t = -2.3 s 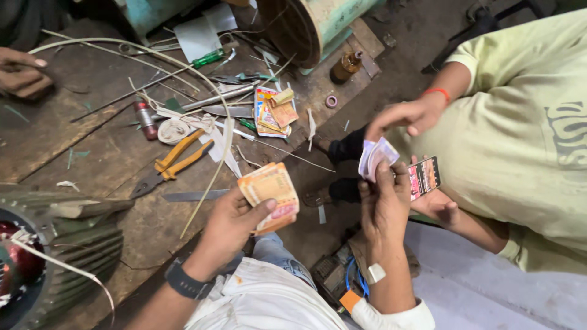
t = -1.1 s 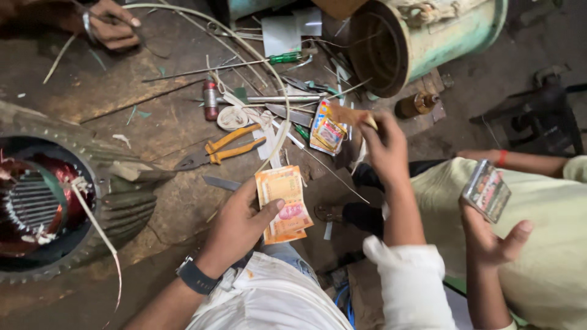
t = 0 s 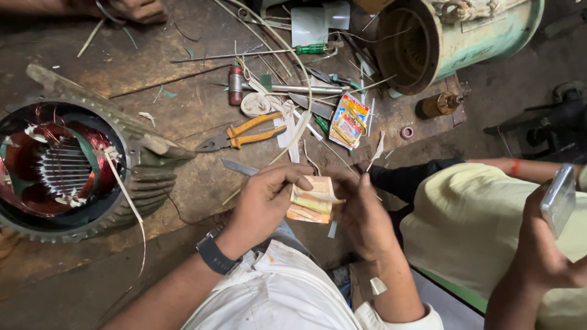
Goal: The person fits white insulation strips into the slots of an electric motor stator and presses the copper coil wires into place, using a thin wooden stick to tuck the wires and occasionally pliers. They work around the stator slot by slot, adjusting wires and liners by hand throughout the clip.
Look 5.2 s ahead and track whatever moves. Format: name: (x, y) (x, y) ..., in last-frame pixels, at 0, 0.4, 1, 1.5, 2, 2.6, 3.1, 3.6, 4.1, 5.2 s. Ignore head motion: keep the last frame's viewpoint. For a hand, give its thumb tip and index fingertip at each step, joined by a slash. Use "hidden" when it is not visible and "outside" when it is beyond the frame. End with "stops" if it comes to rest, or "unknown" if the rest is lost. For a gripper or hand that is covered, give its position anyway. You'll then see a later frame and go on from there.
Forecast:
flat steel knife blade: (240, 168) (240, 168) (240, 168) (240, 168) (240, 168) (240, 168) (268, 203) (252, 172) (244, 172) (226, 166)
left hand: (294, 189)/(307, 187) (247, 161)/(257, 142) (277, 169)/(283, 162) (227, 233)/(234, 221) (176, 276)/(170, 266) (217, 198)/(217, 185) (217, 191)/(211, 184) (223, 192)/(224, 179) (233, 172)/(232, 169) (229, 213)/(226, 205)
right hand: (364, 183)/(332, 179) outside/(551, 167) outside/(569, 195) (314, 146)/(312, 146) (278, 93)/(279, 87) (282, 180)/(271, 164) (294, 202)/(291, 191) (276, 194)/(267, 174) (273, 198)/(253, 171) (260, 180)/(231, 161)

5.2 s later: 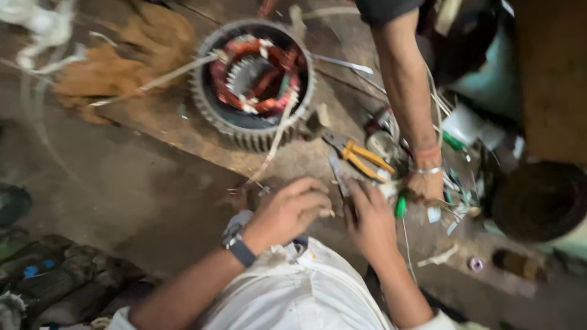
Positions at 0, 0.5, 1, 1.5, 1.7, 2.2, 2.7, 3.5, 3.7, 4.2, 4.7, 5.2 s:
short yellow insulation sleeve: (328, 213) (372, 190) (303, 191) (323, 262) (310, 255) (288, 253) (294, 238) (277, 169) (266, 160) (274, 140) (251, 119) (198, 76)
copper lead wire with white sleeve: (165, 79) (165, 79) (165, 79) (203, 119) (203, 121) (199, 117) (204, 111) (214, 81) (212, 78) (226, 76) hidden hidden
left hand: (323, 212)/(327, 205) (171, 170)/(180, 175) (91, 104)/(98, 113) (241, 211)/(259, 217) (243, 214)/(249, 208) (232, 212)/(238, 202) (203, 195)/(215, 181) (208, 124)/(226, 112) (221, 119)/(237, 104) (210, 95)/(220, 90) (208, 93)/(222, 77) (187, 98)/(201, 92)
right hand: (348, 207)/(347, 177) (354, 200)/(357, 189) (273, 201)/(277, 190) (293, 242)/(312, 233) (278, 243)/(296, 236) (261, 233)/(275, 231) (265, 225)/(280, 222) (246, 161)/(248, 155) (245, 149)/(250, 142) (246, 134)/(255, 130) (231, 111)/(245, 112) (123, 179)/(131, 160)

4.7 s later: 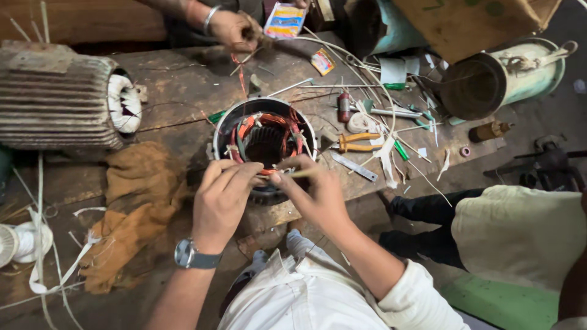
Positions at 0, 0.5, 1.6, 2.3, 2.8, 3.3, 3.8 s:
short yellow insulation sleeve: (295, 174) (242, 174) (249, 147) (234, 157) stops
copper lead wire with white sleeve: (306, 147) (306, 147) (312, 181) (290, 190) (289, 190) (292, 193) (292, 188)
left hand: (251, 181)/(258, 162) (242, 196)/(256, 183) (273, 193)/(275, 181) (286, 189)/(298, 174) (291, 189)/(298, 182) (291, 192)/(294, 181) (293, 189)/(294, 178)
right hand: (277, 179)/(283, 173) (299, 275)/(294, 258) (318, 208)/(309, 199) (281, 210)/(280, 205) (301, 207)/(310, 195) (303, 201)/(297, 202) (292, 206)/(299, 197)

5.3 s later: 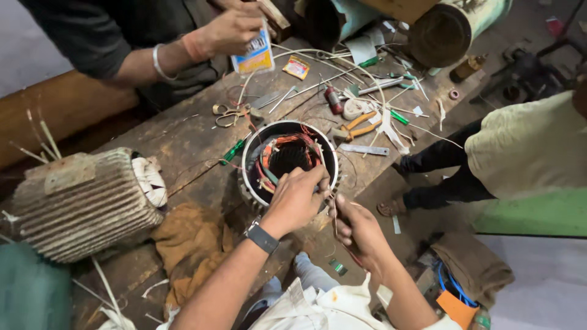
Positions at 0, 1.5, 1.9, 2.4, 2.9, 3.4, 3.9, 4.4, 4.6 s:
short yellow insulation sleeve: (267, 186) (264, 188) (264, 189) (265, 188) (286, 197) (288, 196) (293, 192) stops
yellow-handled pliers: (354, 128) (354, 128) (354, 128) (354, 128) (356, 126) (357, 129) (363, 205) (349, 196) (350, 200)
copper lead wire with white sleeve: (328, 190) (329, 191) (328, 189) (327, 187) (327, 178) (324, 181) (326, 178) stops
left hand: (325, 193)/(323, 185) (317, 196)/(320, 190) (313, 196)/(321, 189) (318, 195)/(320, 190) (332, 219)/(325, 216) (336, 204)/(340, 201) (332, 211)/(325, 207) (333, 212)/(325, 206) (324, 223)/(322, 211)
right hand: (337, 207)/(336, 202) (333, 215)/(340, 203) (347, 225)/(349, 214) (347, 212)/(337, 225) (370, 144)/(365, 123) (370, 137)/(370, 123) (381, 221)/(359, 206) (364, 209)/(361, 208) (365, 210)/(359, 210)

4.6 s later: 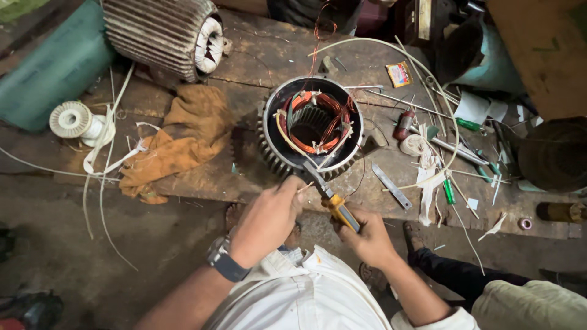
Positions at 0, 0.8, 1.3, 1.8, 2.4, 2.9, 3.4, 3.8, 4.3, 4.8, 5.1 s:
short yellow insulation sleeve: (293, 146) (293, 146) (282, 132) (283, 134) hidden hidden hidden hidden hidden hidden hidden
yellow-handled pliers: (335, 204) (345, 248) (309, 238) (308, 240) (322, 234) (332, 229) (317, 245) (315, 224) (313, 226) (305, 229) (313, 233)
copper lead wire with white sleeve: (332, 153) (332, 153) (333, 166) (335, 166) (332, 164) (336, 159) stops
left hand: (294, 194)/(303, 185) (276, 153)/(275, 147) (332, 180)/(325, 170) (334, 187)/(324, 177) (324, 186)/(317, 177) (325, 184)/(318, 175) (330, 183)/(324, 173) stops
right hand: (341, 231)/(337, 227) (334, 281)/(347, 263) (297, 266)/(311, 273) (288, 272)/(313, 260) (287, 261)/(328, 244) (302, 257)/(338, 243) (296, 262)/(315, 267) (297, 243)/(316, 249) (289, 250)/(327, 233) (297, 242)/(301, 235) (297, 252)/(325, 233)

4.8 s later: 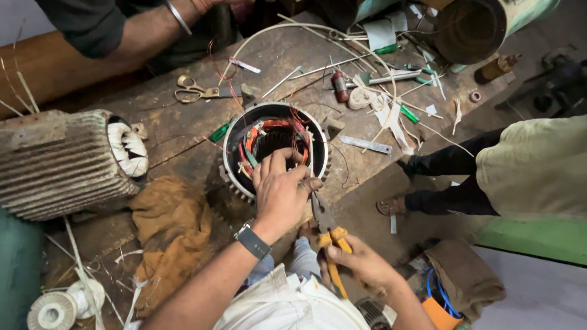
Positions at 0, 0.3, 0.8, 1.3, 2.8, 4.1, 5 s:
yellow-handled pliers: (331, 238) (344, 243) (337, 236) (332, 246) (352, 257) (326, 247) (372, 219)
copper lead wire with white sleeve: (311, 162) (311, 161) (311, 163) (310, 161) (291, 167) (302, 167) (295, 172)
left hand: (321, 186)/(310, 182) (322, 184)/(308, 181) (320, 185)/(309, 181) (320, 185)/(308, 182) (294, 195)/(280, 197) (306, 192)/(298, 183) (275, 192)/(267, 183)
right hand: (328, 247)/(324, 236) (335, 256)/(345, 225) (330, 247)/(339, 217) (329, 253)/(311, 241) (353, 281)/(360, 239) (320, 279)/(319, 234) (366, 234)/(373, 217)

